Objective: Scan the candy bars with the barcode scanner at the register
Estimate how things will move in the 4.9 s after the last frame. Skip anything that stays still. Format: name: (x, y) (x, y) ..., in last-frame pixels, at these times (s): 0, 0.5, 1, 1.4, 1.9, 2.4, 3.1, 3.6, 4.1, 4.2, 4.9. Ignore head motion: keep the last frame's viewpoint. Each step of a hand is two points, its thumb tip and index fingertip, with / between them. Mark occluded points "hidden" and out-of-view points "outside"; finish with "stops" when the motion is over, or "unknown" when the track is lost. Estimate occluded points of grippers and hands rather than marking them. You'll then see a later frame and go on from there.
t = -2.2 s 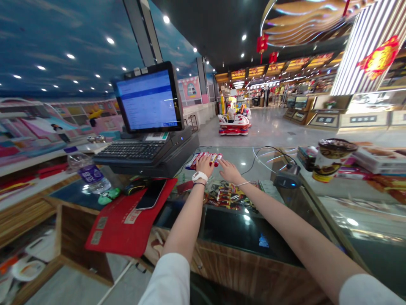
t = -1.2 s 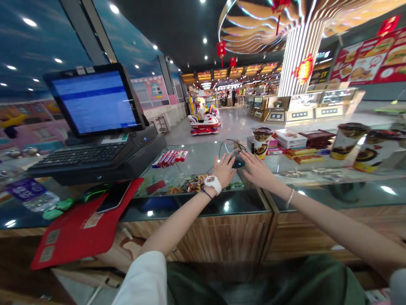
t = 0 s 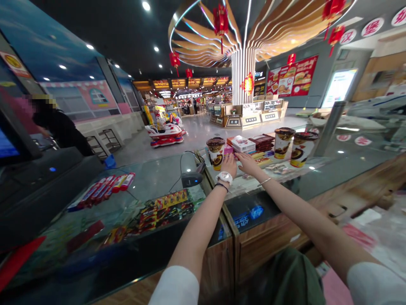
red candy bar: hidden (233, 159) (236, 161) (235, 160) (210, 161) (183, 164) (185, 168) (185, 167) (185, 168) (185, 169) (176, 167)
left hand: (235, 167)/(236, 159) (233, 169)/(233, 164) (233, 169)/(234, 165) (231, 175)/(234, 166) (200, 173)/(206, 161) (173, 173)/(176, 162) (177, 173)/(179, 166) (179, 173)/(181, 166) (180, 174)/(181, 167) (180, 174)/(180, 167) (168, 173)/(169, 167)
right hand: (240, 166)/(234, 154) (239, 163)/(233, 158) (240, 162)/(235, 160) (240, 162)/(236, 159) (213, 162)/(209, 159) (187, 165)/(183, 163) (190, 172)/(184, 164) (191, 169)/(186, 164) (192, 170)/(186, 164) (192, 170)/(186, 165) (205, 168)/(193, 164)

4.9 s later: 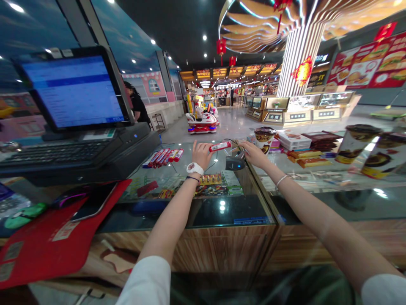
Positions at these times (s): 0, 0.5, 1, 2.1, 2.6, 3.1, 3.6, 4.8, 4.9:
red candy bar: (220, 147) (218, 147) (216, 146) (213, 146) (209, 148) (208, 148) (207, 149) (214, 147) (215, 147)
dark gray barcode scanner: (235, 164) (236, 164) (232, 155) (232, 139) (223, 148) (223, 148) (222, 146) (235, 162) (236, 163)
right hand: (246, 153)/(235, 147) (245, 164)/(231, 159) (237, 161)/(229, 153) (233, 146)/(235, 152) (223, 153)/(233, 162) (224, 153)/(233, 162) (224, 158)/(224, 151) (246, 164)/(232, 157) (246, 164)/(232, 157)

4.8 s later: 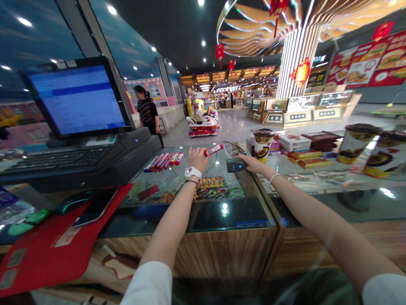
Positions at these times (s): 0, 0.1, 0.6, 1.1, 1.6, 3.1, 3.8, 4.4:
red candy bar: (214, 149) (215, 149) (215, 147) (197, 153) (184, 160) (185, 161) (184, 157) (184, 157)
left hand: (209, 155)/(209, 152) (209, 155)/(209, 152) (211, 154)/(210, 151) (195, 160)/(192, 159) (187, 164)/(183, 163) (175, 166)/(179, 164) (181, 161)/(182, 156) (228, 164)/(231, 158)
right hand: (247, 166)/(233, 159) (247, 166)/(233, 159) (235, 156)/(225, 147) (202, 166)/(197, 149) (185, 167)/(184, 156) (185, 168)/(184, 161) (191, 166)/(187, 154) (242, 166)/(237, 156)

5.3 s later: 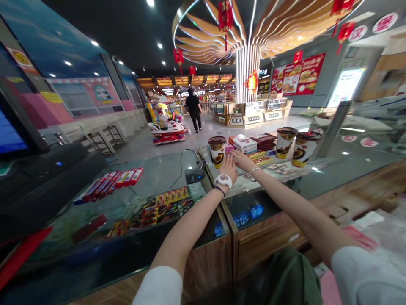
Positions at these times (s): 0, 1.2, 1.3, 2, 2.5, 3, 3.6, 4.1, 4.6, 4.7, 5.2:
purple candy bar: (230, 152) (233, 156) (234, 156) (203, 162) (177, 163) (173, 168) (176, 168) (176, 168) (177, 169) (177, 169) (174, 167)
left hand: (236, 171)/(234, 159) (234, 172)/(233, 161) (233, 173)/(232, 162) (189, 174)/(191, 158) (168, 175)/(173, 162) (168, 173)/(169, 167) (170, 174)/(171, 167) (170, 174)/(170, 167) (171, 176)/(171, 169) (171, 176)/(171, 169) (166, 173)/(167, 168)
right hand: (236, 162)/(228, 153) (236, 159)/(234, 156) (238, 158)/(236, 156) (208, 164)/(207, 162) (182, 166)/(179, 164) (180, 171)/(174, 166) (186, 168)/(180, 165) (184, 170)/(179, 165) (184, 170)/(180, 165) (185, 171)/(179, 166) (192, 163)/(186, 158)

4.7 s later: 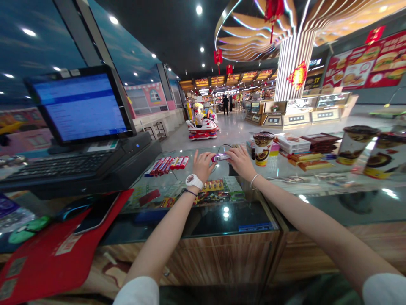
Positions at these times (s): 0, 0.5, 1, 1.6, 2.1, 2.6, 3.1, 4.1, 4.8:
purple candy bar: (221, 157) (219, 155) (216, 155) (215, 156) (210, 154) (207, 155) stops
dark gray barcode scanner: (233, 171) (233, 171) (238, 168) (236, 169) (233, 152) (227, 151) (221, 159) (221, 161) (229, 170)
left hand: (215, 162)/(216, 156) (211, 159)/(212, 155) (209, 160)/(210, 156) (209, 161)/(209, 157) (204, 161)/(203, 156) (203, 161)/(202, 157) stops
right hand: (228, 159)/(223, 154) (236, 153)/(231, 147) (251, 165)/(237, 158) (245, 168)/(233, 163) (233, 164)/(230, 155) (231, 163)/(228, 156) (227, 169)/(227, 165) (226, 170)/(226, 166) (238, 170)/(226, 163)

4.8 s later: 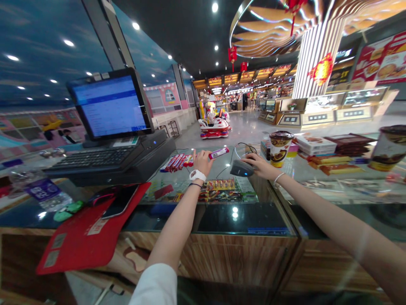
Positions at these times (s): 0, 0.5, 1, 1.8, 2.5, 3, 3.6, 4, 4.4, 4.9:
purple candy bar: (219, 152) (221, 153) (218, 149) (190, 155) (188, 158) (188, 158) (189, 159) (188, 159) (189, 159) (193, 159)
left hand: (213, 158)/(213, 155) (216, 159)/(215, 156) (213, 155)/(211, 152) (190, 159)/(188, 159) (190, 161)/(188, 162) (191, 163)/(187, 162) (191, 163)/(189, 160) (191, 164)/(188, 160) (191, 164)/(187, 159) (195, 158)/(193, 152)
right hand: (251, 169)/(239, 161) (258, 169)/(244, 164) (245, 156)/(238, 149) (193, 163)/(190, 153) (197, 169)/(194, 162) (191, 169)/(194, 163) (193, 169)/(194, 161) (193, 168)/(195, 161) (193, 168)/(195, 159) (202, 169)/(197, 154)

